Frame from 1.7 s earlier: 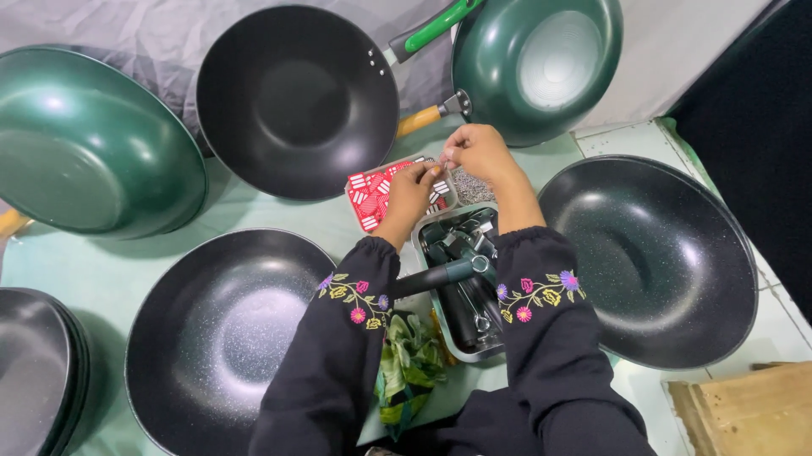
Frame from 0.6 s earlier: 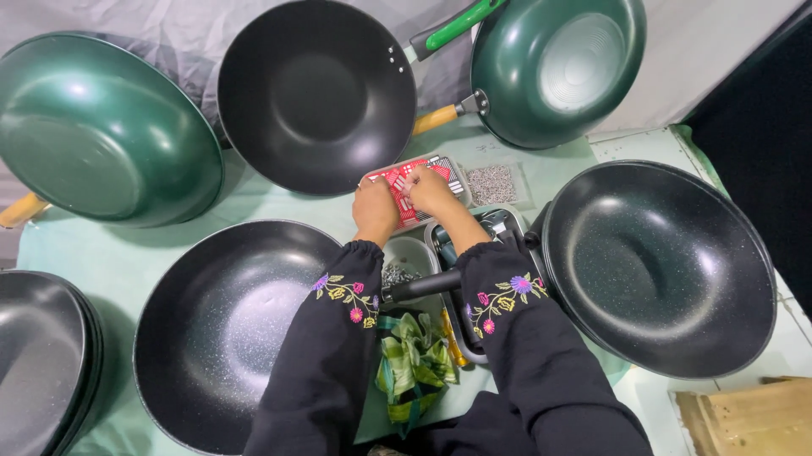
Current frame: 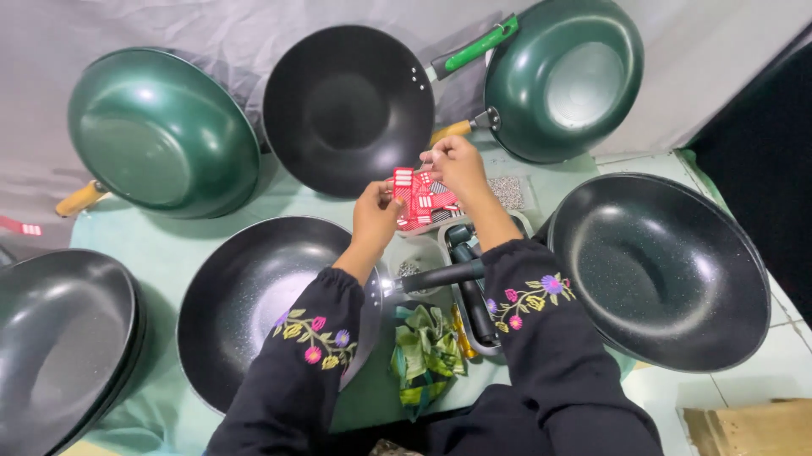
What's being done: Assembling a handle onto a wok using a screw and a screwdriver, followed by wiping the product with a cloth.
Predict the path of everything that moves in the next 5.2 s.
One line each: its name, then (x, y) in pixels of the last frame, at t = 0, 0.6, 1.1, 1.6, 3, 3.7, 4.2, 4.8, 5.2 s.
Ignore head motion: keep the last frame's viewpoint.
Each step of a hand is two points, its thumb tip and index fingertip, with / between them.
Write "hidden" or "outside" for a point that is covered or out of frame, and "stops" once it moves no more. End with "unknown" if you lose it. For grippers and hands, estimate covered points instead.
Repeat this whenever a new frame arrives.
red and white paper tag: (402, 190) (367, 266) (374, 315) (387, 332) (390, 343) stops
small silver ball chain: (422, 165) (405, 216) (390, 289) (386, 304) (388, 308) (387, 314) stops
left hand: (401, 200)/(396, 190) (350, 287)/(367, 266) (373, 316)/(373, 314) (387, 325)/(389, 320) (391, 335)/(397, 329) stops
right hand: (433, 152)/(431, 149) (413, 203)/(412, 200) (404, 273)/(404, 268) (395, 292)/(395, 292) (397, 295)/(396, 298) (397, 298)/(396, 302) (395, 304)/(392, 308) (397, 302)/(389, 304) (391, 307)/(385, 312)

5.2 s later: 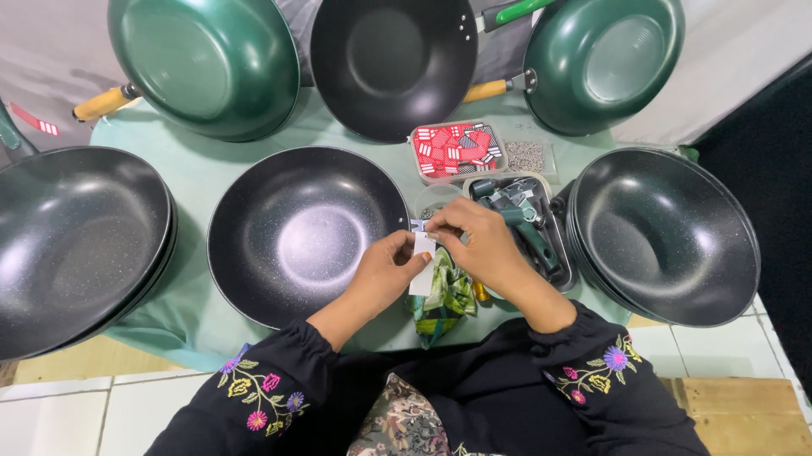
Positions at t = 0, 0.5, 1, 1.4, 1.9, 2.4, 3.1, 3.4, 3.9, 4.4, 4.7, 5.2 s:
red and white paper tag: (422, 263) (422, 264) (418, 258) (415, 244) (411, 245) (404, 253) (415, 237) (416, 236) (408, 230) (411, 235) (422, 237) (434, 254)
small silver ball chain: (428, 234) (428, 234) (423, 233) (420, 233) (417, 233) (413, 234) (411, 222) (409, 219) (412, 219) (413, 222) (419, 229) (430, 230)
left hand: (424, 260)/(426, 254) (425, 258)/(427, 252) (415, 237)/(424, 232) (420, 238)/(421, 226) (411, 240)/(419, 232) (409, 230)/(407, 216) (391, 217)/(394, 204) (391, 216)/(385, 196) (394, 213)/(387, 205) (398, 213)/(392, 214) (416, 229)/(408, 228) (424, 235)/(418, 232)
right hand: (433, 225)/(428, 228) (433, 226)/(431, 227) (434, 226)/(427, 229) (426, 231)/(420, 239) (420, 237)/(417, 241) (419, 238)/(418, 242) (432, 222)/(426, 217) (432, 225)/(426, 219) (431, 229)/(423, 213) (431, 220)/(427, 213) (429, 221)/(424, 218) (435, 212)/(430, 204)

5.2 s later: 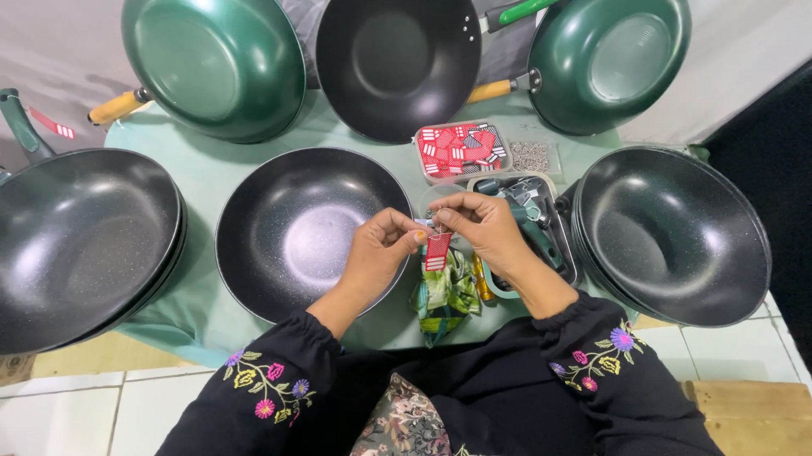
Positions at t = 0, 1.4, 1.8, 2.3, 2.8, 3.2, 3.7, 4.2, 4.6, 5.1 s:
small silver ball chain: (433, 228) (527, 237) (525, 221) (526, 221) (527, 221) (528, 218) (531, 215) stops
left hand: (427, 233)/(421, 230) (528, 231)/(525, 232) (528, 209)/(524, 211) (526, 215)/(520, 215) (526, 217)/(522, 214) (528, 210)/(523, 214) (534, 206)/(532, 205) (528, 209)/(537, 201) (532, 213)/(540, 193) (533, 215)/(540, 195)
right hand: (438, 211)/(433, 203) (531, 240)/(528, 235) (525, 224)/(525, 220) (523, 222)/(522, 217) (525, 225)/(526, 215) (533, 219)/(533, 212) stops

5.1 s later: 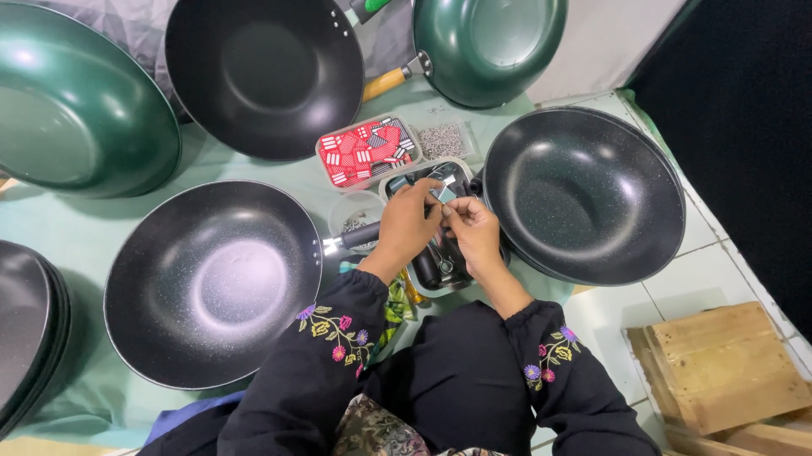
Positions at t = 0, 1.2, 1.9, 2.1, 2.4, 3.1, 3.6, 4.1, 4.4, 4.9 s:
green patterned cloth: (396, 304) (396, 304) (396, 304) (396, 304) (396, 304) (356, 281) (285, 295) (285, 270) (261, 226) (239, 307)
left hand: (436, 210)/(439, 188) (439, 212)/(443, 190) (435, 206)/(441, 186) (419, 197)/(424, 179) (349, 230)/(350, 209) (280, 337)/(276, 299) (274, 335)/(262, 280) (292, 305)/(292, 271) (264, 250)/(268, 231) (246, 328)/(232, 303)
right hand: (445, 207)/(447, 207) (449, 212)/(447, 209) (452, 210)/(448, 208) (452, 214)/(454, 206) (417, 230)/(413, 220) (353, 282)/(338, 281) (293, 334)/(270, 290) (369, 255)/(355, 230) (377, 247)/(356, 238) (383, 242)/(356, 232)

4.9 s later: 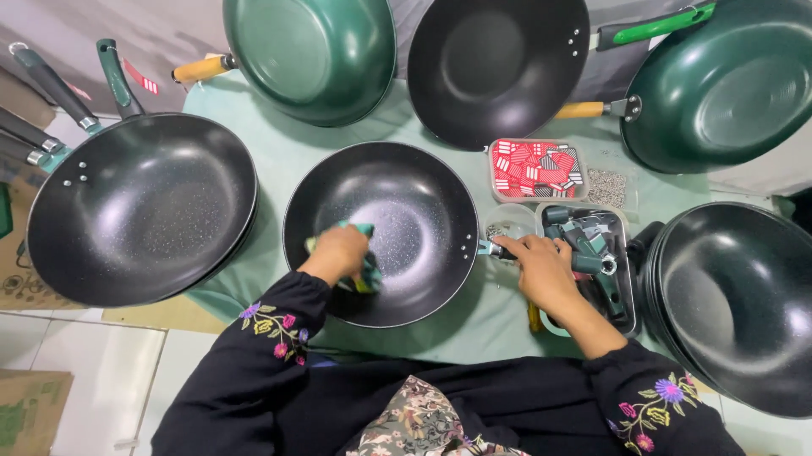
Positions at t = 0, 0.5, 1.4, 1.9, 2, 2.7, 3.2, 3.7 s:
green patterned cloth: (353, 257) (424, 218) (429, 265) (374, 185) (361, 188) (431, 220) (350, 199) (371, 292)
left hand: (357, 280)/(352, 252) (420, 237)/(432, 224) (422, 283)/(427, 258) (378, 199)/(380, 192) (363, 216)/(367, 195) (420, 243)/(435, 226) (352, 212)/(355, 206) (360, 310)/(374, 290)

